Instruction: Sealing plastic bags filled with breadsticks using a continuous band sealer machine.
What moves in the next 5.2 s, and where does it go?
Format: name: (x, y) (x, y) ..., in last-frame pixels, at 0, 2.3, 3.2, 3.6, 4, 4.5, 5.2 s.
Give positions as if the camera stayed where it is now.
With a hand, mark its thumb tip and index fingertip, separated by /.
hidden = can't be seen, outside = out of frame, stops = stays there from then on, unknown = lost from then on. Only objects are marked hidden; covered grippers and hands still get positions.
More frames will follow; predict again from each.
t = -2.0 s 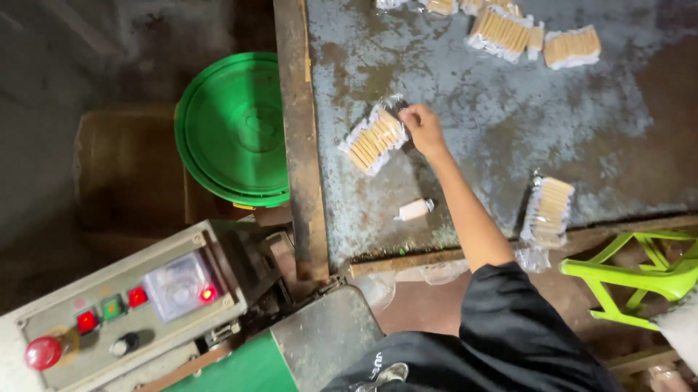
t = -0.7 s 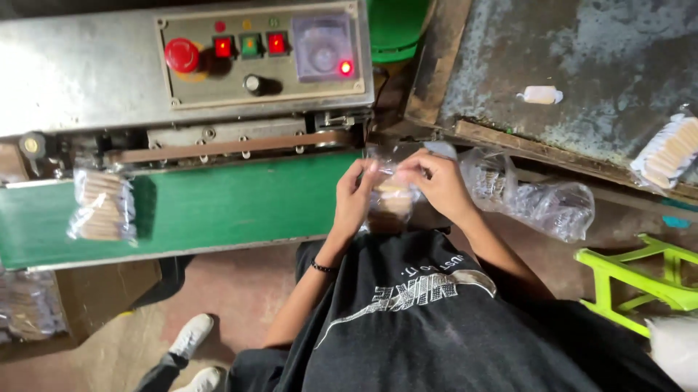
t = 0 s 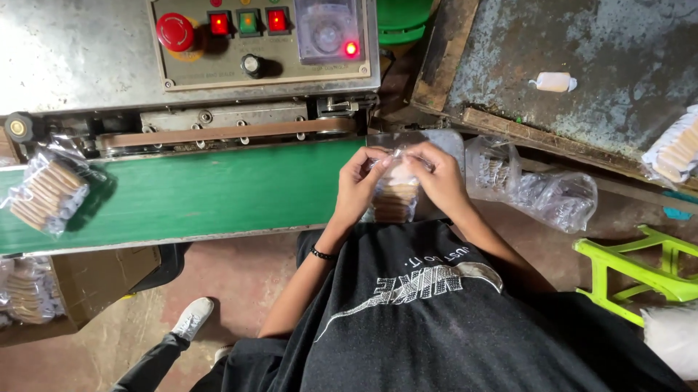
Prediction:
clear bag of breadsticks: (395, 191) hidden hidden hidden hidden hidden (78, 210)
clear bag of breadsticks: outside outside outside outside outside outside (442, 186)
single white-wrapped breadstick: hidden hidden hidden hidden outside outside (476, 183)
left hand: (390, 161)/(389, 158) (391, 172)/(391, 156) (529, 113)/(519, 78) (533, 111)/(523, 81) (532, 113)/(531, 74) (525, 80)/(516, 49) (439, 202)/(434, 167)
right hand: (403, 159)/(404, 164) (659, 18)/(663, 16) outside outside outside outside (458, 209)/(449, 180)

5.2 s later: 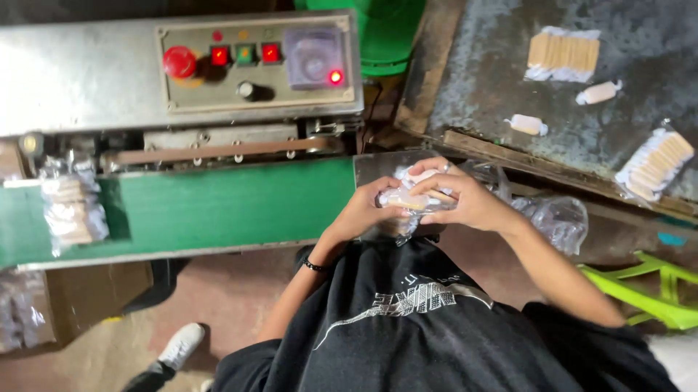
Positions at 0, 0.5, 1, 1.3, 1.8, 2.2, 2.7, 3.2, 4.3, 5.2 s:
clear bag of breadsticks: (408, 199) (407, 202) (401, 205) (397, 203) (396, 205) (393, 209) (390, 213) (390, 215) (393, 208) (395, 202)
single white-wrapped breadstick: (438, 196) (440, 210) (442, 217) (438, 221) (440, 214) (443, 206) (433, 220) (433, 224) (432, 216) (403, 193)
left hand: (410, 216)/(406, 184) (403, 206)/(407, 183) (386, 189)/(404, 184) (384, 182)/(401, 173) (381, 180)/(400, 172) (398, 200)/(407, 176) (407, 221)/(413, 184) (407, 208)/(419, 205) (411, 222)/(420, 186) (416, 209)/(419, 189)
right hand: (423, 220)/(414, 193) (437, 178)/(429, 169) (438, 195)/(432, 194) (422, 231)/(426, 213) (438, 211)/(434, 186) (457, 208)/(449, 190) (448, 227)/(435, 212) (447, 234)/(430, 221) (441, 227)/(424, 226) (409, 224)/(414, 203)

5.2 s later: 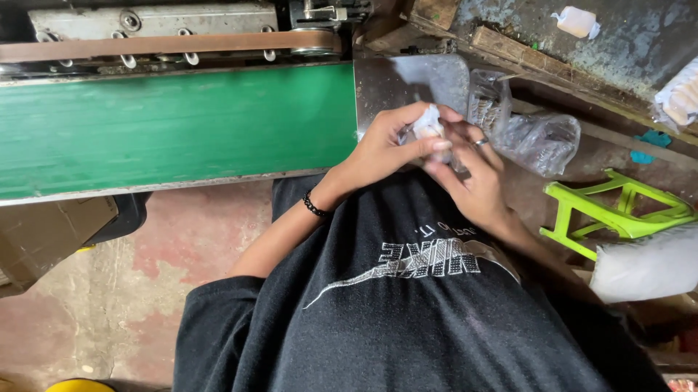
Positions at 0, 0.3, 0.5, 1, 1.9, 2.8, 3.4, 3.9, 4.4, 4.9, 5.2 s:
clear bag of breadsticks: (430, 142) (435, 141) (438, 139) (435, 143) (442, 125) (462, 143) (462, 148) (462, 155) (456, 168) (445, 166) (420, 148)
single white-wrapped breadstick: (431, 125) (432, 127) (440, 122) (443, 132) hidden hidden hidden hidden hidden hidden hidden
left hand: (452, 150)/(458, 121) (441, 126)/(463, 120) (442, 126)/(446, 96) (438, 121)/(458, 104) (435, 154)/(435, 95) (429, 184)/(432, 121) (434, 180)/(434, 148) (444, 185)/(444, 159) (452, 195)/(440, 160) (456, 179)/(461, 137) (431, 150)/(428, 141)
right hand: (432, 164)/(441, 137) (439, 150)/(448, 130) (449, 143)/(458, 119) (461, 136)/(450, 127) (471, 112)/(471, 117) (537, 105)/(529, 109) (531, 110)/(525, 113) (517, 122)/(513, 123) (504, 137)/(499, 137) (485, 149)/(478, 148) (453, 153)/(456, 137)

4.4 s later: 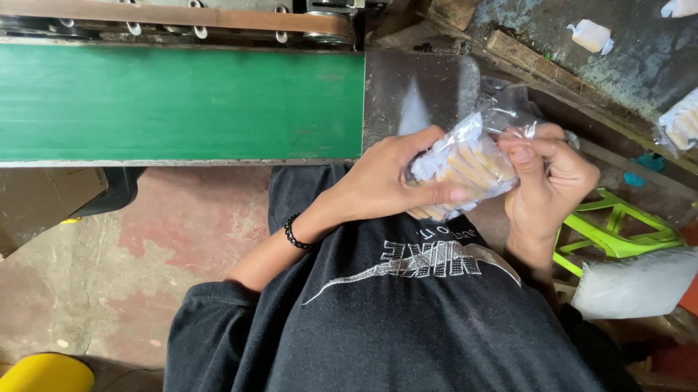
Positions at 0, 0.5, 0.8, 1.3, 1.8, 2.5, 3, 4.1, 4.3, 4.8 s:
clear bag of breadsticks: (464, 171) (454, 168) (430, 148) (412, 125) (418, 133) (409, 126) (408, 131) (349, 93) (317, 97) (249, 104)
single white-wrapped breadstick: (591, 36) (591, 36) (591, 36) (584, 38) (501, 127) hidden hidden hidden hidden hidden
left hand: (462, 196)/(451, 160) (466, 181)/(475, 139) (442, 150)/(440, 141) (424, 132)/(424, 113) (432, 150)/(435, 121) (428, 126)/(421, 109) (397, 97)/(403, 75) (300, 55)/(283, 49) (269, 70)/(250, 65) (261, 114)/(229, 71)
right hand: (516, 143)/(511, 143) (497, 154)/(489, 152) (465, 154)/(469, 139) (568, 56)/(588, 46) (523, 134)/(509, 120) (414, 151)/(423, 122) (435, 93)/(431, 102) (367, 20)/(368, 22) outside outside

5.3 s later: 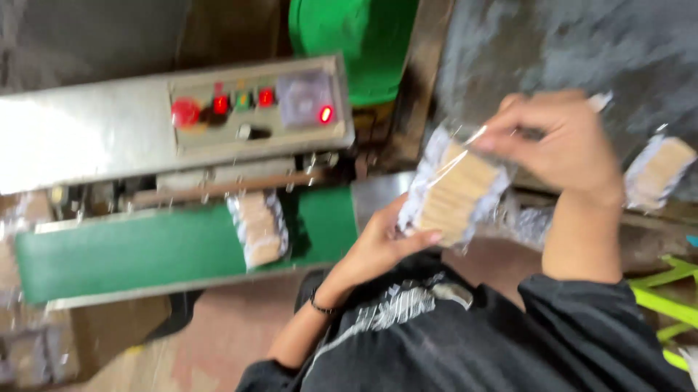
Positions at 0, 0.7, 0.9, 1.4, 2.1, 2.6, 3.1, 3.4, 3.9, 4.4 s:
clear bag of breadsticks: (455, 191) (446, 223) (445, 228) (440, 231) (439, 246) (433, 237) (414, 237) (387, 231) (382, 224) (385, 220)
left hand: (439, 238)/(439, 197) (417, 268)/(431, 235) (419, 264)/(433, 238) (419, 260)/(429, 234) (430, 257)/(434, 248) (436, 255)/(439, 233) (390, 208)/(399, 214) (346, 198)/(354, 199) (349, 195)/(361, 198) (352, 199)/(354, 197)
right hand: (473, 145)/(475, 140) (466, 176)/(475, 174) (468, 192)/(481, 186) (462, 198)/(474, 192) (457, 228)/(459, 209) (450, 242)/(443, 228) (414, 218)/(419, 189) (390, 193)/(392, 187) (381, 192)/(382, 186) (379, 177)/(380, 181)

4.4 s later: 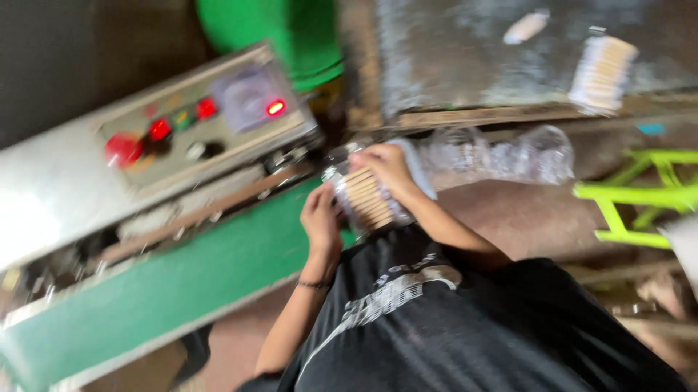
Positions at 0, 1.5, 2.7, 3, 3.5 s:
clear bag of breadsticks: hidden outside outside (487, 32) (506, 120)
right hand: (351, 158)/(353, 161) (529, 10)/outside outside (472, 15)/(473, 12) (466, 92)/(483, 56)

